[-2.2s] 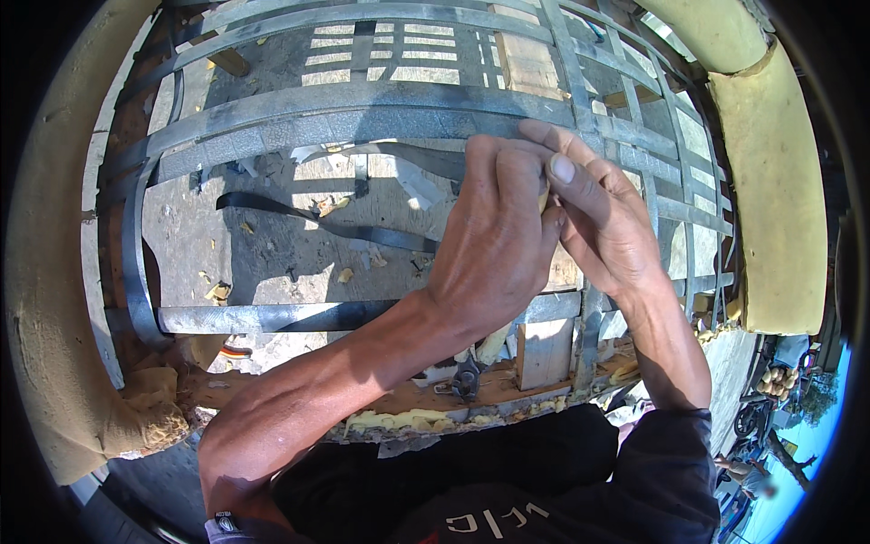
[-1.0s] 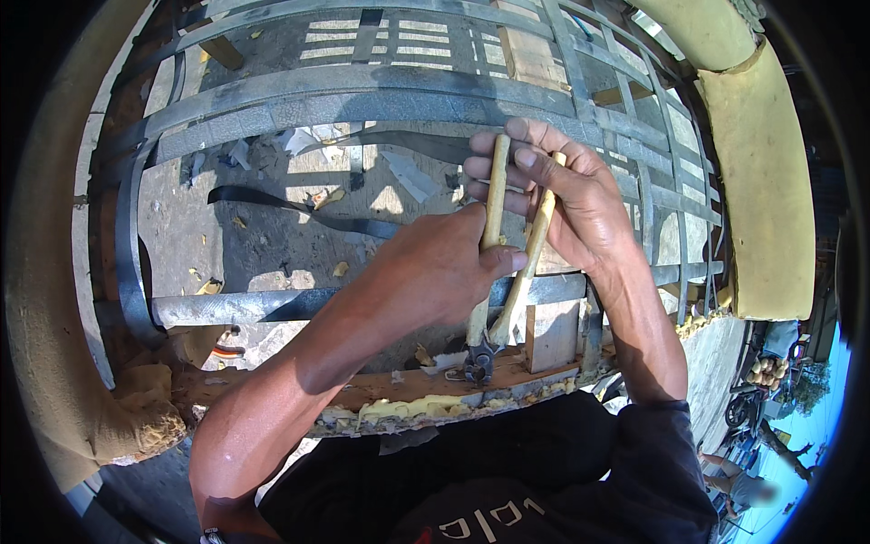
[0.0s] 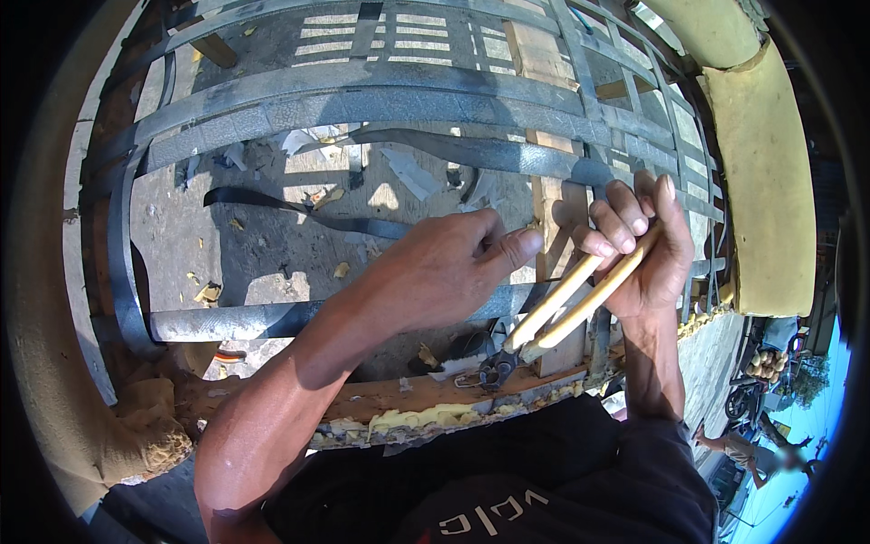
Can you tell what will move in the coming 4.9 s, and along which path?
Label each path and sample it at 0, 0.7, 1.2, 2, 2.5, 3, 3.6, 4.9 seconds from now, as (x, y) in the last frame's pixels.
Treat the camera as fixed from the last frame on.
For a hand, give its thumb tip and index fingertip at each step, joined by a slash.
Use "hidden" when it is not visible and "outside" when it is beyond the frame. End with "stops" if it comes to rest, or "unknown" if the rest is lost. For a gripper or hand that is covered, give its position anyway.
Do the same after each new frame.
pincers with long yellow handles: (571, 299) (558, 268) (523, 252) (496, 265) (550, 282) (584, 298) (518, 266) (560, 282)
left hand: (542, 245)/(483, 278) (593, 298)/(552, 260) (552, 285)/(522, 266) (501, 256)/(443, 253) (394, 125)/(361, 145) (488, 241)/(462, 233) (446, 229)/(423, 239) (443, 215)/(420, 222)
right hand: (680, 188)/(665, 223) (635, 125)/(602, 97) (557, 94)/(508, 74) (492, 104)/(454, 113) (612, 97)/(594, 170) (702, 199)/(662, 201) (549, 91)/(494, 132) (633, 127)/(625, 194)

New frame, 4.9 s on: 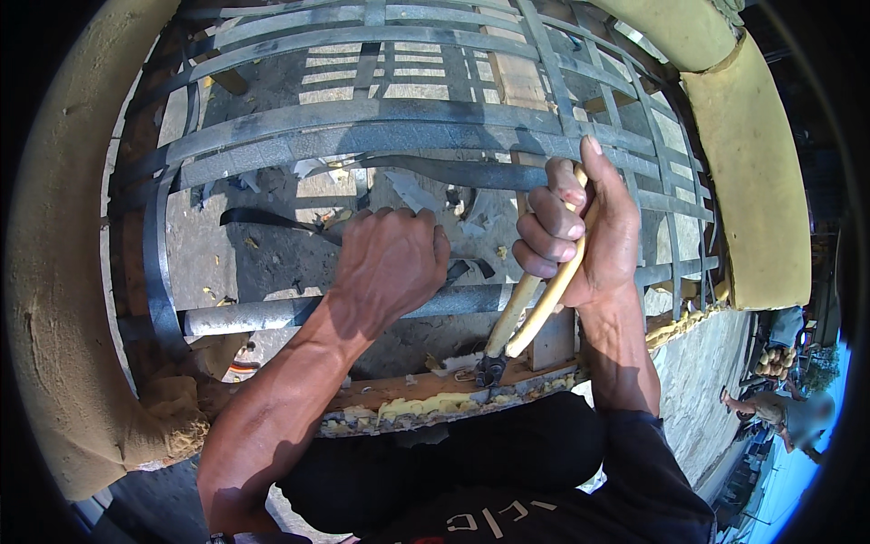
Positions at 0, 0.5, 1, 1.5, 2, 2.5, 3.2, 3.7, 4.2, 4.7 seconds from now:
pincers with long yellow handles: (536, 283) (580, 383) (548, 279) (529, 271) (525, 280) (586, 381) (500, 281) (499, 273) (491, 273) (492, 277)
left hand: (435, 233)/(416, 240) (436, 242)/(419, 245) (443, 242)/(424, 244) (443, 255)/(421, 257) (444, 257)/(422, 257) (440, 258)/(419, 254) (442, 258)/(422, 256) (447, 245)/(420, 268) (422, 251)/(414, 253) (434, 235)/(417, 251)
right hand: (592, 141)/(586, 201) (702, 357)/(672, 377) (645, 166)/(595, 199) (594, 124)/(522, 157) (573, 129)/(550, 185) (722, 355)/(690, 368) (486, 120)/(458, 186) (461, 162)/(478, 189) (454, 165)/(478, 184) (459, 170)/(482, 177)

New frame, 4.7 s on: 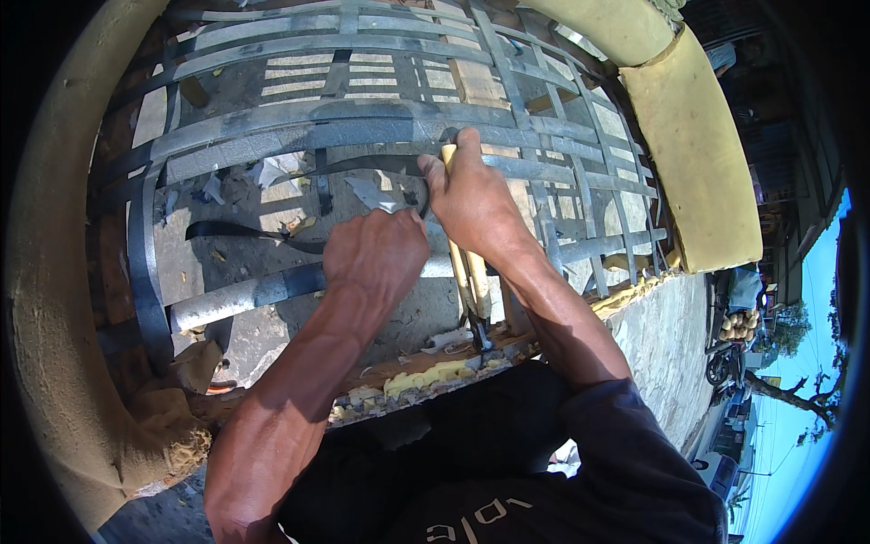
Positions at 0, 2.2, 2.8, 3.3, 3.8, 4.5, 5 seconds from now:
screwdriver with red handle: hidden hidden (659, 354) (559, 263) (441, 302) (379, 368) (521, 371)
left hand: (410, 225)/(392, 243) (397, 241)/(360, 284) (422, 237)/(380, 282) (424, 238)/(391, 286) (430, 259)/(402, 289) (430, 238)/(389, 287) (427, 242)/(384, 292)
right hand: (430, 163)/(449, 170) (525, 336)/(529, 323) (726, 353)/(704, 326) (609, 250)/(534, 265) (432, 348)/(418, 342) (337, 392)/(348, 352) (356, 438)/(360, 401)

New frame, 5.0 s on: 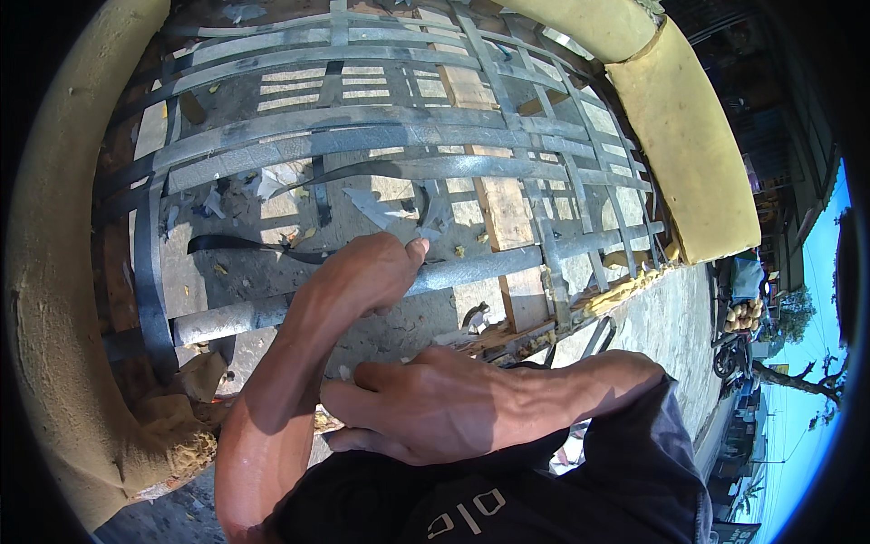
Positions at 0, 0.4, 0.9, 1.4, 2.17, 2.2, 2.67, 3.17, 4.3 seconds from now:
pincers with long yellow handles: hidden hidden hidden hidden (566, 362) (573, 359) (657, 378) (533, 257) (442, 259)
screwdriver with red handle: (518, 364) (569, 358) hidden hidden hidden hidden hidden hidden hidden
left hand: (414, 242)/(375, 296) (404, 243)/(361, 290) (376, 244)/(340, 298) (396, 243)/(360, 296) (405, 247)/(375, 293) (407, 247)/(376, 293) (406, 247)/(377, 287) (405, 246)/(373, 288) (379, 268)/(369, 277)
right hand: (353, 442)/(355, 404) (558, 379)/(557, 366) (468, 364)/(471, 351) (489, 367)/(491, 369) (545, 366)/(540, 370) (551, 365)/(545, 369) (705, 357)/(689, 341) (533, 286)/(537, 252) (445, 229)/(385, 195)

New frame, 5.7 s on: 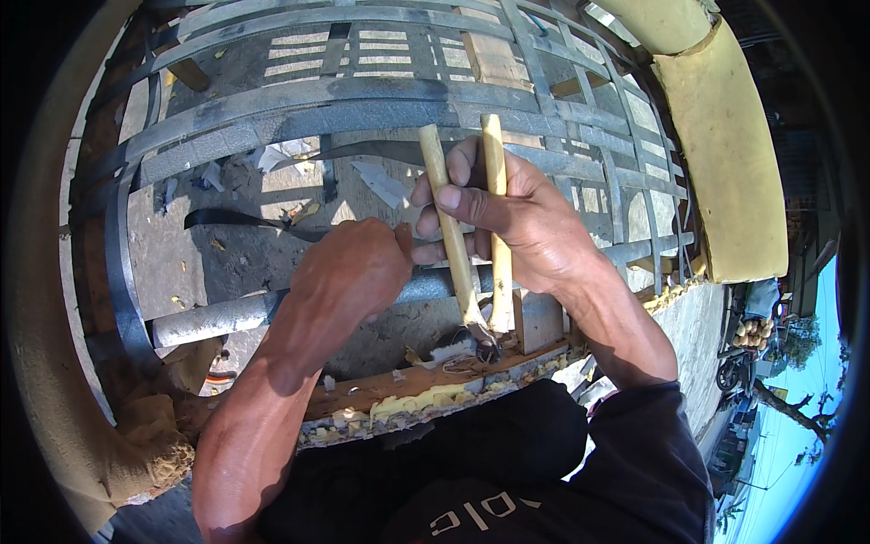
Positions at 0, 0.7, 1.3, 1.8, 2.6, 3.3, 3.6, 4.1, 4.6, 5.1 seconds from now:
pincers with long yellow handles: (478, 248) (492, 257) (493, 250) (499, 264) (571, 283) (598, 323) (504, 255) (585, 345) (660, 355) (633, 382)
left hand: (395, 250)/(378, 287) (409, 237)/(387, 279) (404, 260)/(406, 261) (380, 186)/(371, 201) (374, 198)/(355, 202) (383, 213)/(367, 214) (381, 208)/(364, 212) (422, 244)/(402, 234) (476, 395)/(489, 370) (454, 397)/(475, 397)
right hand: (443, 188)/(446, 183) (462, 194)/(467, 178) (459, 196)/(473, 168) (449, 177)/(484, 176) (571, 218)/(594, 215) (647, 260)/(642, 252) (493, 174)/(499, 160) (658, 317)/(643, 311) (690, 351)/(690, 302) (670, 395)/(638, 273)

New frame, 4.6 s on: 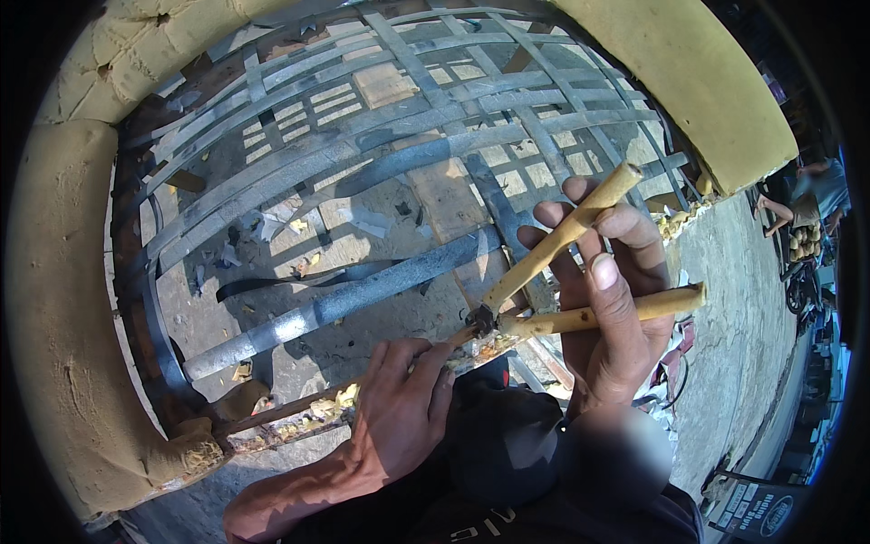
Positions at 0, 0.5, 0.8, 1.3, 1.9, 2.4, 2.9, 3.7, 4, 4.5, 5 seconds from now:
pincers with long yellow handles: (571, 283) (482, 317) (555, 387) (620, 466) (608, 471) (571, 424) (519, 391) (557, 431) (559, 421) (558, 390) (534, 400)
left hand: (446, 378)/(449, 352) (425, 383)/(431, 378) (424, 378)/(423, 366) (607, 419)/(572, 392) (624, 366)/(581, 359) (586, 326)/(566, 344) (421, 520)/(421, 507) (448, 410)/(450, 372) (459, 407)/(459, 371) (466, 410)/(462, 372) (441, 426)/(436, 397)
right hand: (608, 266)/(597, 209) (500, 319)/(466, 205) (569, 416)/(500, 375) (610, 491)/(572, 472) (675, 501)/(609, 464) (559, 449)/(562, 437) (524, 403)/(527, 387) (546, 460)/(536, 423) (546, 439)/(549, 431) (530, 405)/(555, 407) (494, 421)/(534, 429)

